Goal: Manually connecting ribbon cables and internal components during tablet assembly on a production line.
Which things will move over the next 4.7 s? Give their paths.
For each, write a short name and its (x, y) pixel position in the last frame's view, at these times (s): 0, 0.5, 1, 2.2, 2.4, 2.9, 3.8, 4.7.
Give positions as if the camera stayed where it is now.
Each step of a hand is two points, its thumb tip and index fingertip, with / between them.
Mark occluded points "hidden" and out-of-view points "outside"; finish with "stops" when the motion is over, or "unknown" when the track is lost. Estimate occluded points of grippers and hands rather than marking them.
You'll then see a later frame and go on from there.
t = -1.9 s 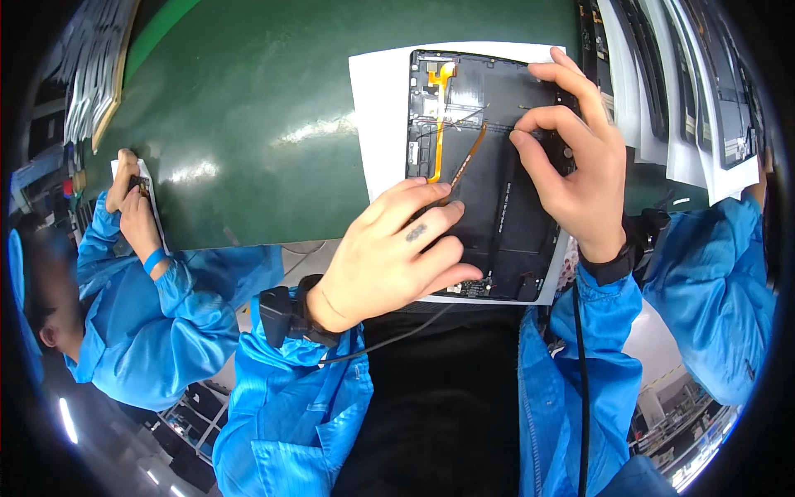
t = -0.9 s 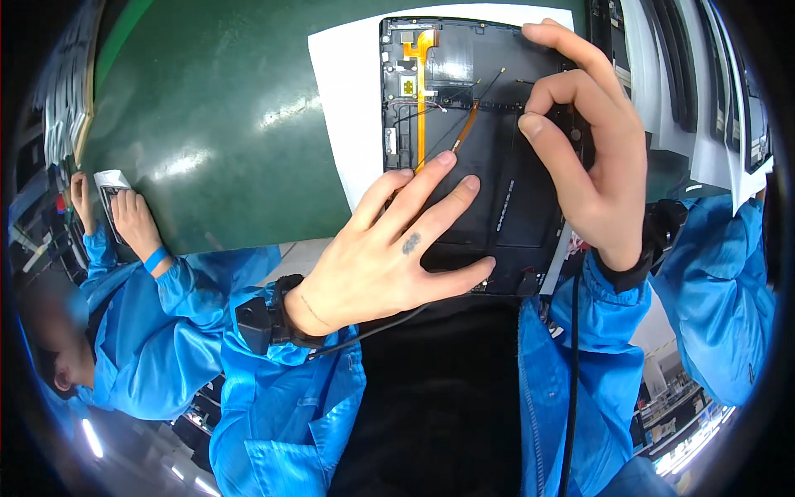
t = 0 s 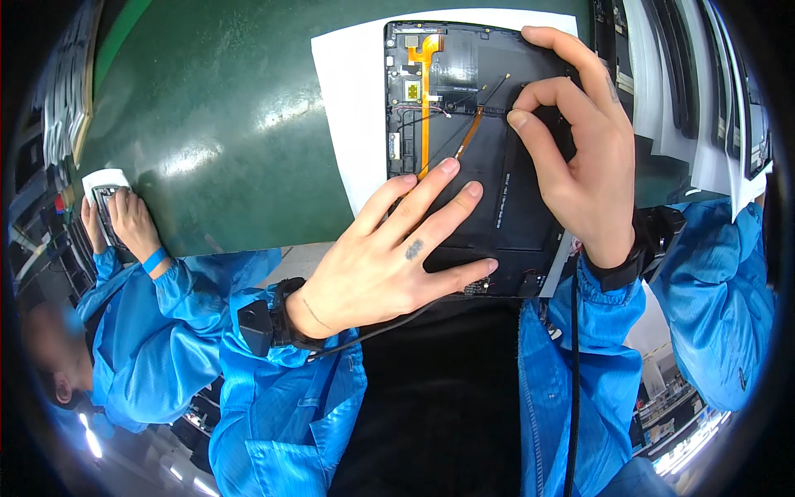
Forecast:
open black tablet on white sheet: (479, 155) (479, 155) (479, 155) (488, 176) (476, 177) (398, 115) (246, 96) (246, 96)
left hand: (450, 278)/(484, 264) (449, 274)/(483, 261) (450, 283)/(486, 258) (407, 283)/(408, 278) (381, 261)/(386, 234) (312, 210)/(320, 209) (272, 203)/(255, 170) (413, 252)/(417, 224)
right hand: (530, 109)/(535, 107) (529, 111)/(532, 106) (529, 117)/(531, 107) (520, 135)/(524, 96) (518, 132)/(517, 105) (721, 242)/(732, 241) (717, 186)/(734, 178) (473, 360)/(480, 339)

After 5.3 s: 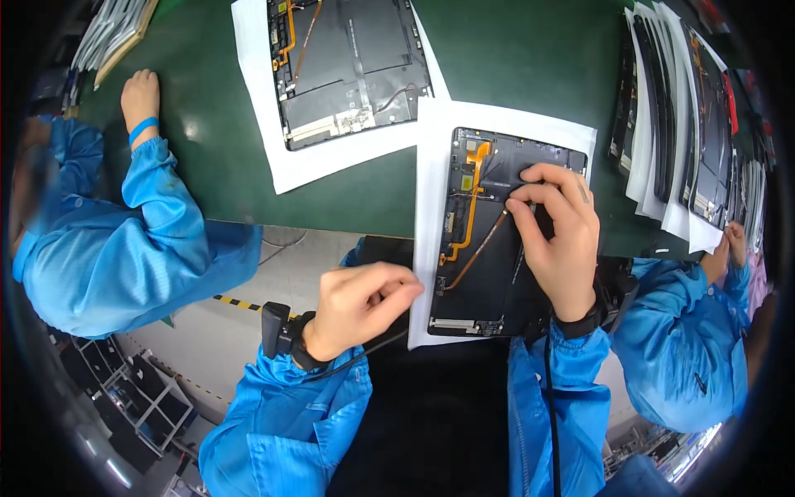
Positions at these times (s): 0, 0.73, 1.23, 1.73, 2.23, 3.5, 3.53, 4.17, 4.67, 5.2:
short white backing strip: hidden (481, 270) (482, 268) (609, 268) hidden hidden hidden hidden hidden hidden
left hand: (415, 284)/(416, 278) (471, 298)/(480, 293) (462, 298)/(475, 287) (453, 293)/(465, 287) (468, 291)/(468, 279) (448, 286)/(468, 261) (448, 286)/(468, 262) (449, 279)/(478, 254) (457, 266)/(490, 237) (462, 261)/(496, 229)
right hand: (521, 207)/(526, 197) (489, 294)/(488, 276) (497, 282)/(495, 274) (614, 292)/(615, 288) (483, 289)/(488, 269) (515, 208)/(523, 203) stops

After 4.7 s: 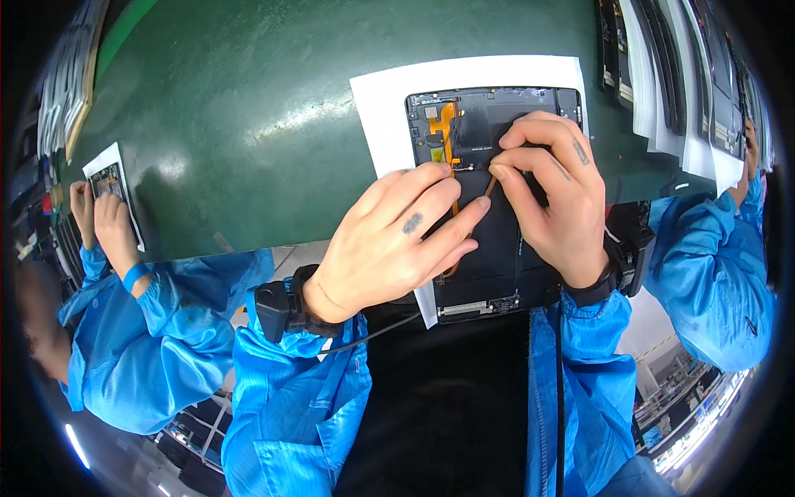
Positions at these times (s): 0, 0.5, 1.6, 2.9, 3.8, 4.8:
long white backing strip: hidden hidden (523, 215) (536, 287) (509, 259) (516, 235)
left hand: (454, 247)/(481, 210) (458, 240)/(486, 201) (471, 228)/(501, 171) (429, 311)/(435, 295) (491, 329)/(505, 316) (492, 307)/(509, 290)
right hand: (503, 169)/(510, 162) (505, 175)/(508, 162) (534, 172)/(541, 143) (536, 354)/(565, 372) (517, 306)/(519, 312) (523, 282)/(522, 277)

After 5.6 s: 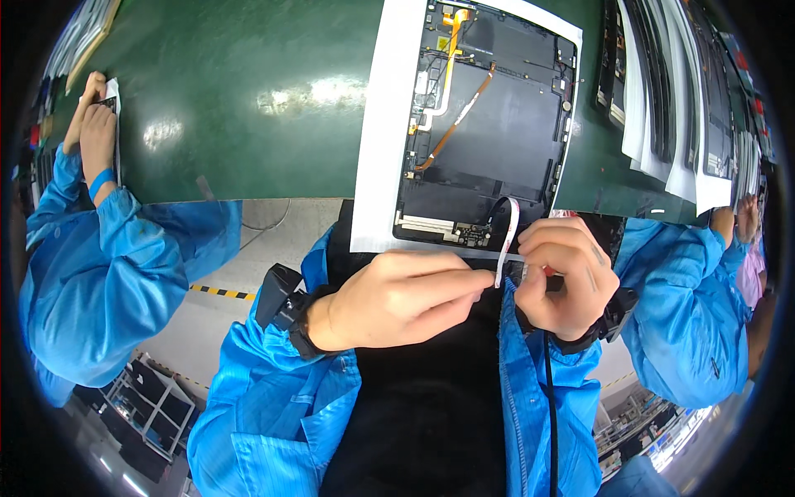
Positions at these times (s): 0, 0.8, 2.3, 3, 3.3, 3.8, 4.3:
long white backing strip: (509, 236) (545, 244) hidden hidden hidden hidden hidden
left hand: (466, 291)/(485, 278) (463, 351)/(485, 343) (431, 238)/(451, 148) (459, 276)/(505, 242) (455, 279)/(503, 243) (459, 279)/(500, 244) (459, 272)/(492, 236)
right hand: (521, 263)/(526, 259) (577, 214)/(583, 214) (542, 113)/(550, 95) (547, 110)/(554, 104) (545, 110)/(552, 104) (537, 113)/(547, 107) (529, 120)/(540, 111)

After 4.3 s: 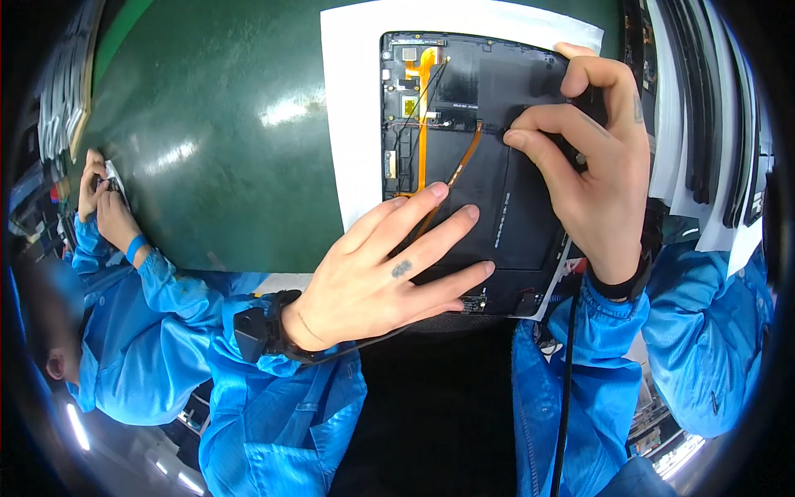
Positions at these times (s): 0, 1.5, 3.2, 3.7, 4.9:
left hand: (449, 308)/(481, 276) (492, 185)/(511, 119) unknown
right hand: (519, 140)/(531, 129) (548, 90)/(536, 66) (590, 239)/(602, 245) (519, 359)/(528, 375) (715, 216)/(729, 190)

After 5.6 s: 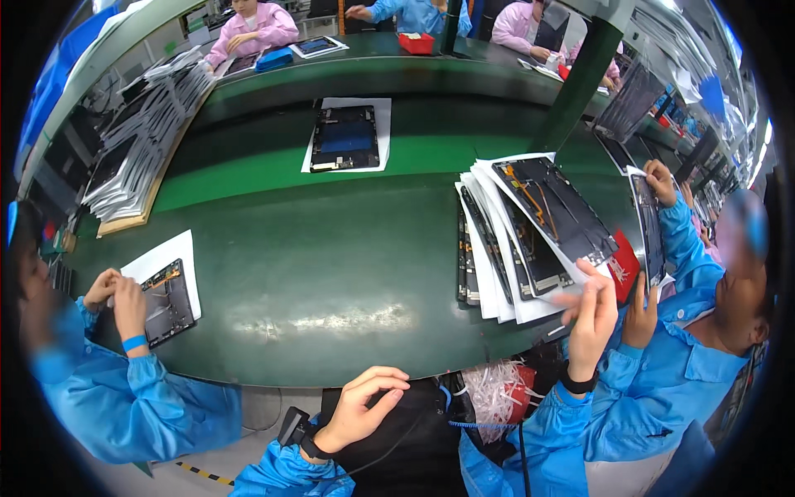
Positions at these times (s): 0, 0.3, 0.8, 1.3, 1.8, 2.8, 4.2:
open black tablet on white sheet: (554, 211) (542, 225) (412, 347) (395, 369) (404, 364) stops
left hand: (398, 392)/(406, 385) (413, 383)/(422, 361) (390, 394)/(385, 360) (368, 420)/(348, 388) (391, 392)/(404, 381) (389, 410)/(397, 399) (389, 414)/(390, 409)
right hand: (590, 282)/(579, 278) (555, 322)/(554, 315) (433, 413)/(432, 404) (408, 352)/(406, 339) (409, 364)/(409, 358) (404, 399)/(396, 391) (409, 410)/(404, 394)

